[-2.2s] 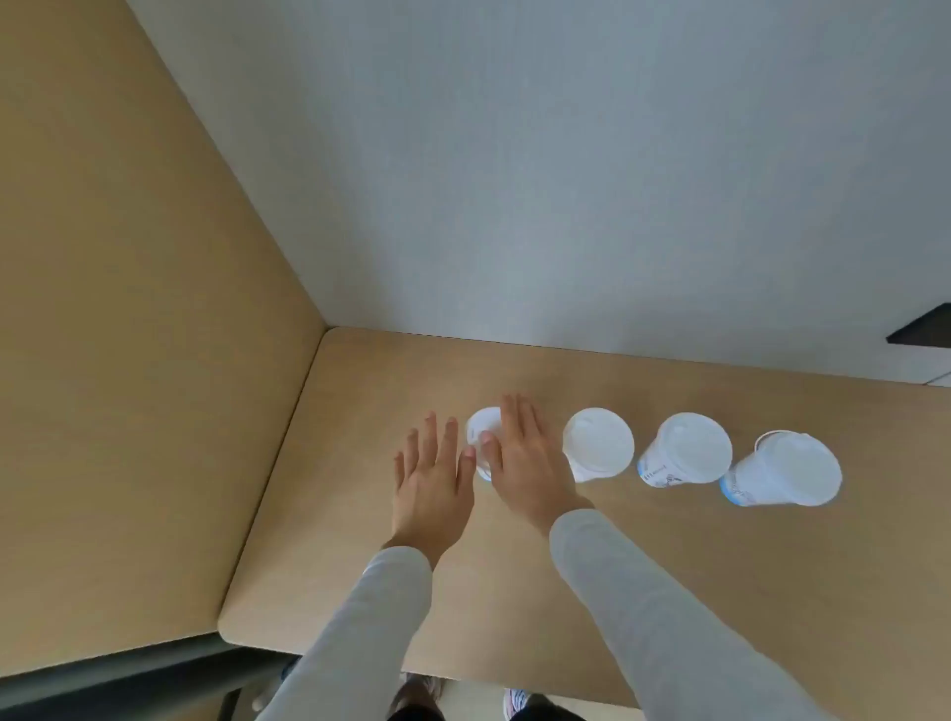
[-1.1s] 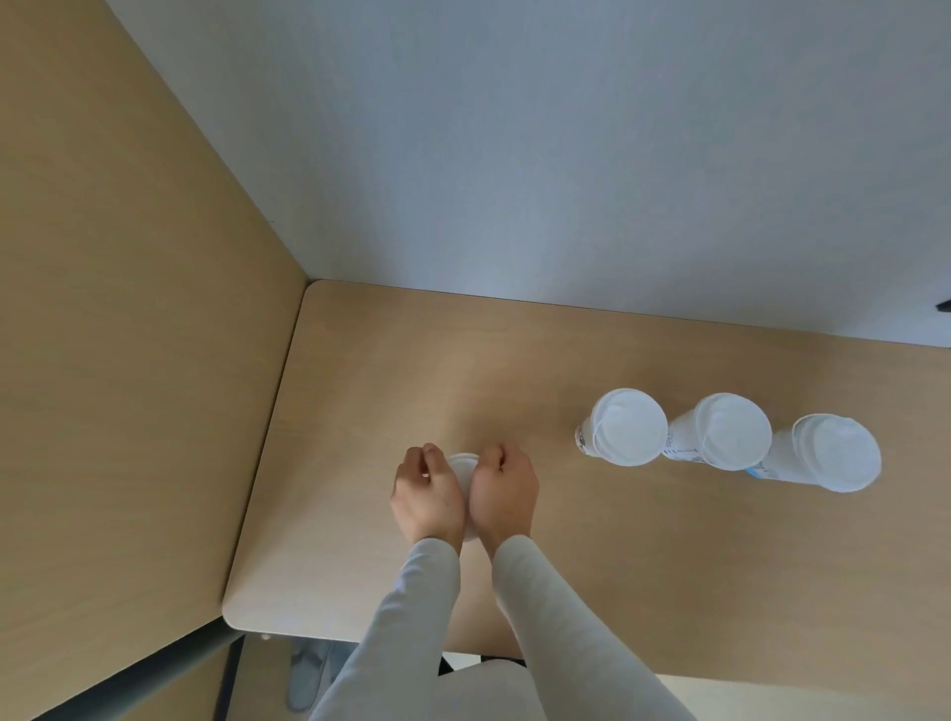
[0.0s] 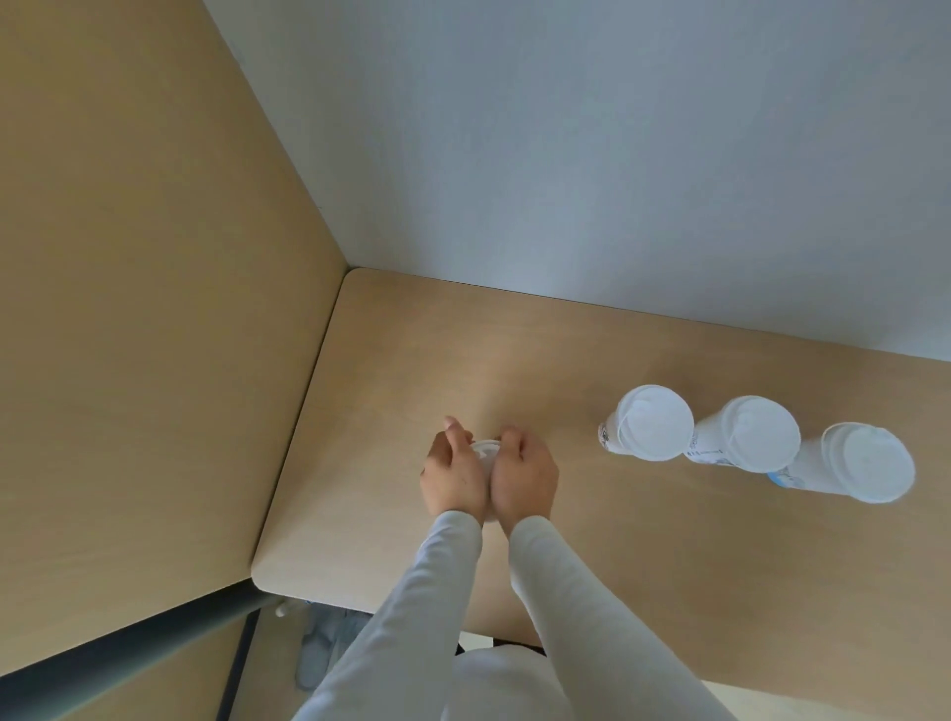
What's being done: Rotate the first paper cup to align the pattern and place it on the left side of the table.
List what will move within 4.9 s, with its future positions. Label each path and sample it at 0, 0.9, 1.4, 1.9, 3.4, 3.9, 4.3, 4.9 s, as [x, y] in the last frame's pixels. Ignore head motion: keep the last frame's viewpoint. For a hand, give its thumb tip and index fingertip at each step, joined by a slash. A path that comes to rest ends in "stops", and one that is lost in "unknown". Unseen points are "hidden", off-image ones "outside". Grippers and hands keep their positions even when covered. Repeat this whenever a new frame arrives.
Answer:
white lidded paper cup: [487, 473] [462, 467] [456, 489] [458, 485] [568, 486] [571, 484] [572, 491] [586, 499]
left hand: [446, 420]/[473, 435] [410, 406]/[445, 414] [425, 470]/[452, 474] [426, 476]/[450, 470] [473, 480]/[486, 419] [479, 449]/[486, 425] [478, 466]/[485, 432] [481, 509]/[486, 434]
right hand: [513, 434]/[495, 454] [459, 449]/[461, 424] [437, 474]/[447, 471] [435, 487]/[456, 467] [658, 456]/[624, 417] [657, 456]/[632, 406] [665, 459]/[638, 416] [680, 463]/[652, 427]

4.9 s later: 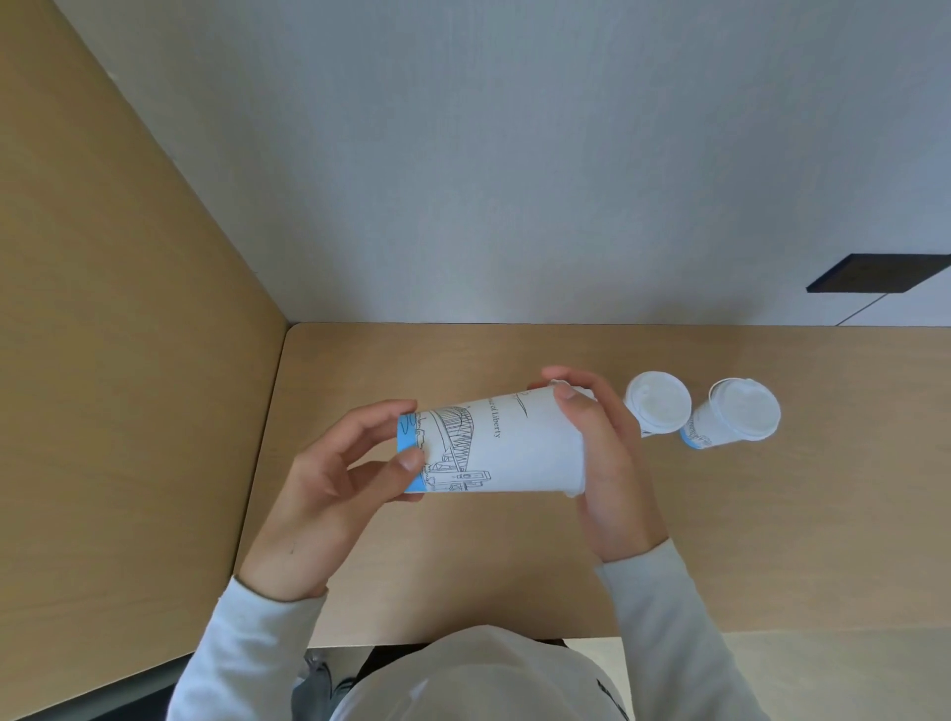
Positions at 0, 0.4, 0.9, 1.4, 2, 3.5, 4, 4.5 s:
white lidded paper cup: [496, 443] [501, 442] [498, 441] [502, 448] [508, 456] [564, 433] [448, 435] [330, 465]
left hand: [412, 458]/[415, 413] [430, 453]/[418, 416] [416, 448]/[412, 404] [415, 447]/[425, 420] [423, 482]/[414, 418] [594, 473]/[542, 358] [443, 457]/[438, 428] [297, 476]/[312, 465]
right hand: [550, 394]/[535, 379] [561, 397]/[545, 378] [562, 397]/[546, 375] [564, 408]/[552, 381] [580, 418]/[566, 386] unknown

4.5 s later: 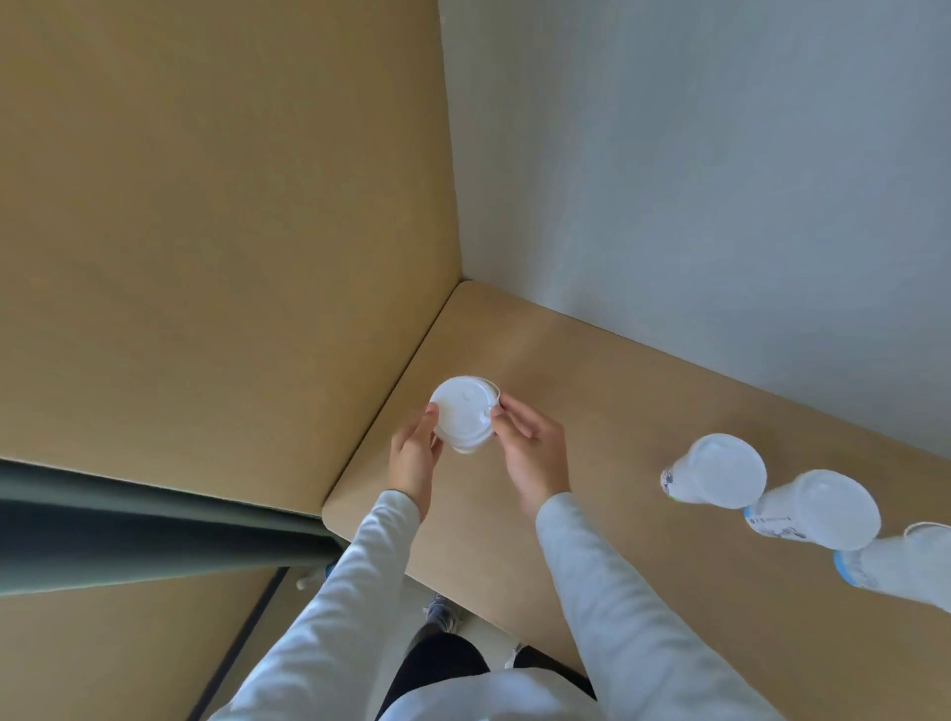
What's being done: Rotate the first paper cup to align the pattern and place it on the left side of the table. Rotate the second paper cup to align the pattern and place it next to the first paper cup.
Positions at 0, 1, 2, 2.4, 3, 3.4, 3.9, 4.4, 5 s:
white lidded paper cup: [715, 471] [715, 471] [715, 471] [715, 471] [676, 533] [681, 538] [672, 551] [664, 562] [665, 545]
left hand: [439, 412]/[450, 408] [426, 394]/[435, 372] [648, 442]/[631, 386] [716, 476]/[692, 420] [676, 551]/[647, 501] [662, 502]/[645, 488] [657, 483]/[662, 500] [698, 489]/[674, 511] [630, 482]/[650, 505]
right hand: [490, 413]/[487, 397] [476, 409]/[474, 388] [689, 463]/[741, 433] [720, 499]/[762, 447] [663, 578]/[707, 518] [722, 517]/[707, 525] [719, 505]/[701, 520] [723, 537]/[698, 540] [706, 508]/[688, 517]

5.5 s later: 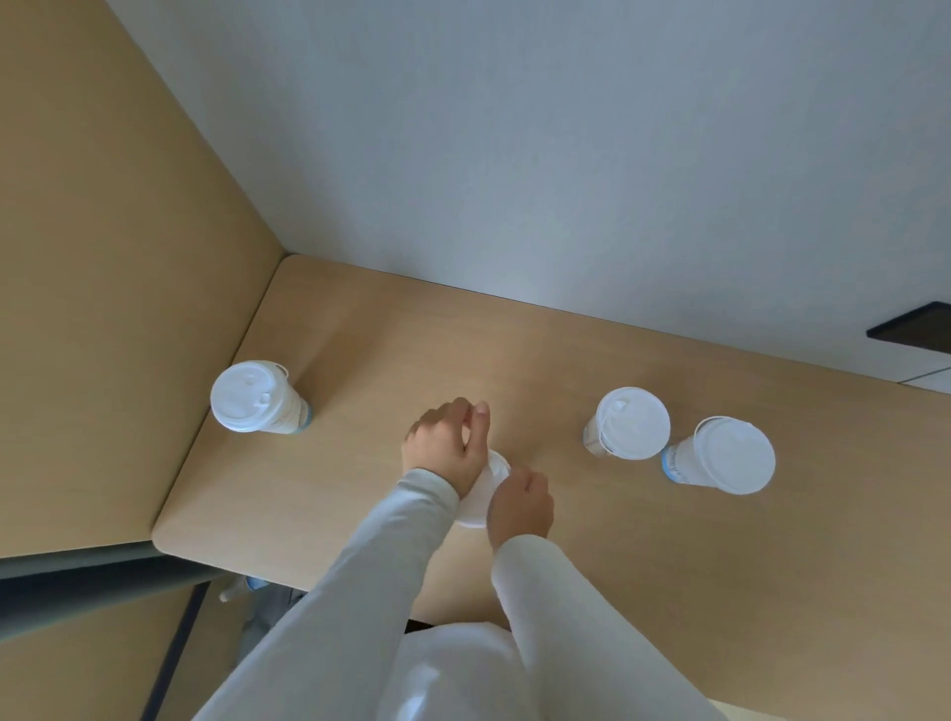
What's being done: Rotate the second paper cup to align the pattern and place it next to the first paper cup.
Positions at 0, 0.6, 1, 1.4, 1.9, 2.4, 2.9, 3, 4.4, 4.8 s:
white lidded paper cup: [480, 491] [466, 488] [446, 489] [449, 490] [518, 471] [505, 461] [476, 457] [474, 455] [457, 459] [459, 462]
left hand: [476, 404]/[471, 427] [412, 452]/[441, 462] [392, 418]/[430, 423] [402, 461]/[429, 474] [419, 453]/[443, 446] [405, 422]/[437, 436] [401, 420]/[414, 411] [400, 449]/[407, 401] [378, 443]/[391, 419] [379, 463]/[392, 415]
right hand: [527, 472]/[515, 474] [492, 427]/[486, 447] [432, 494]/[441, 475] [423, 507]/[448, 477] [570, 425]/[548, 439] [569, 414]/[543, 426] [533, 418]/[516, 401] [533, 417]/[516, 400] [523, 419]/[512, 398] [532, 425]/[517, 399]

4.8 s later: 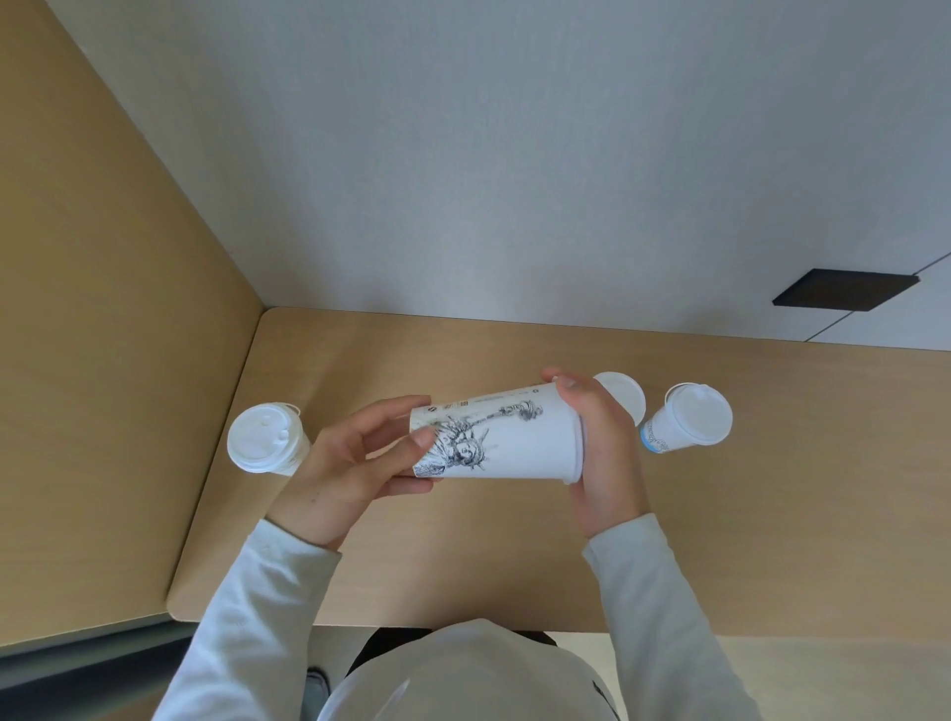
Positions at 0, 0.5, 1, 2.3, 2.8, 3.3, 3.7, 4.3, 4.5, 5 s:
white lidded paper cup: [498, 436] [502, 436] [501, 433] [554, 421] [529, 392] [394, 434] [365, 427] [364, 437] [369, 438] [375, 437]
left hand: [438, 441]/[433, 407] [431, 442]/[427, 402] [431, 426]/[425, 403] [563, 427]/[541, 359] [528, 407]/[511, 372] [369, 453]/[370, 426] [344, 439]/[350, 418] [334, 446]/[338, 424] [338, 440]/[335, 425] [368, 429]/[345, 407]
right hand: [558, 385]/[534, 376] [565, 389]/[545, 376] [564, 393]/[542, 374] [589, 394]/[544, 386] [560, 360]/[549, 352] [423, 423]/[413, 403] [393, 425]/[384, 409] [389, 439]/[389, 421] [389, 438]/[392, 420] [400, 424]/[419, 396]

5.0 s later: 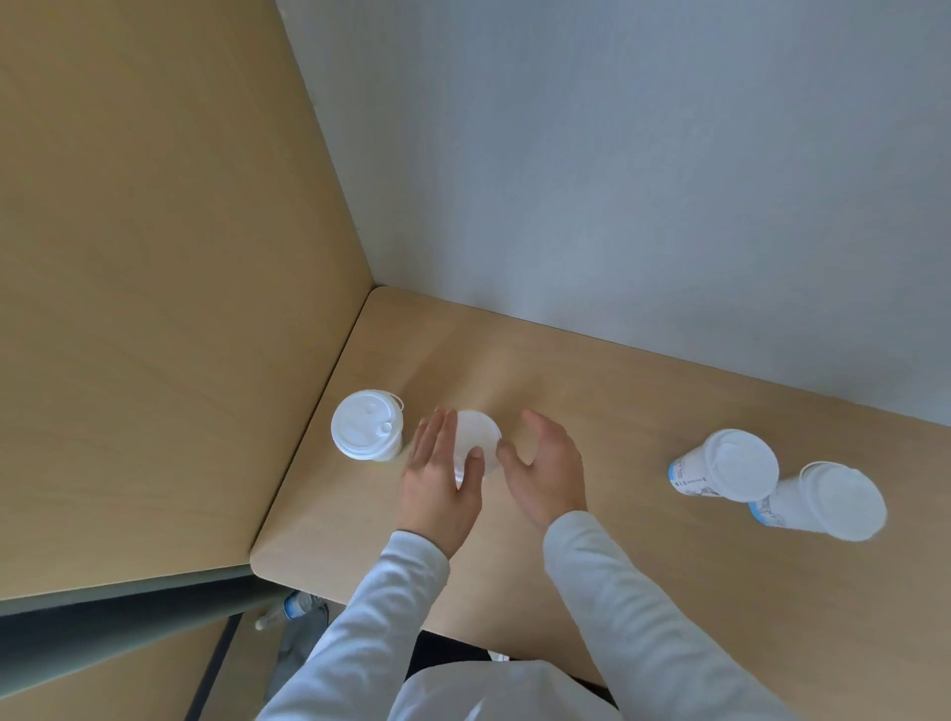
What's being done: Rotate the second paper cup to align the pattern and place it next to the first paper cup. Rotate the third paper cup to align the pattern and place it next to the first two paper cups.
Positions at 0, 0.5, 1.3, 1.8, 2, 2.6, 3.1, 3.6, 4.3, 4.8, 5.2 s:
white lidded paper cup: [725, 467] [725, 467] [685, 503] [679, 507] [677, 507] [667, 531] [667, 517] [666, 509] [641, 520] [687, 508] [723, 549]
left hand: [475, 446]/[451, 413] [684, 451]/[669, 407] [693, 522]/[669, 483] [675, 452]/[669, 480] [665, 454]/[670, 484] [721, 460]/[682, 471] [642, 460]/[652, 482] [642, 441]/[647, 454] [588, 475]/[628, 491] [616, 504]/[626, 507] [690, 513]/[688, 519]
right hand: [503, 443]/[523, 415] [748, 460]/[747, 435] [723, 528]/[721, 486] [716, 469]/[709, 495] [708, 476]/[706, 495] [729, 508]/[697, 510] [711, 468]/[697, 495] [716, 485]/[686, 486] [644, 518]/[648, 508] [706, 487]/[705, 475] [797, 520]/[772, 521]

